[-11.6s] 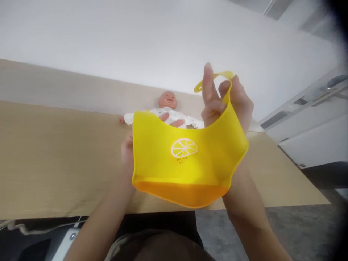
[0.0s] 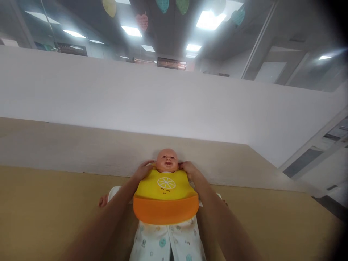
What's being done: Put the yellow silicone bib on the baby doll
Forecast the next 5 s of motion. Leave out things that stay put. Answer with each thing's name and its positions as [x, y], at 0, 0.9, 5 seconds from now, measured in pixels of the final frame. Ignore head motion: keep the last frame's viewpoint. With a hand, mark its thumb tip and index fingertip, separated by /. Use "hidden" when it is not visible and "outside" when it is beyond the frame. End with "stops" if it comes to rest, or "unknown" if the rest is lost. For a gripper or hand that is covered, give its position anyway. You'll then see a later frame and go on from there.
baby doll in white pajamas: [167, 214] [168, 223] [168, 223]
yellow silicone bib: [166, 192] [168, 193] [169, 202]
left hand: [155, 167]/[156, 163] [145, 192]/[144, 182] unknown

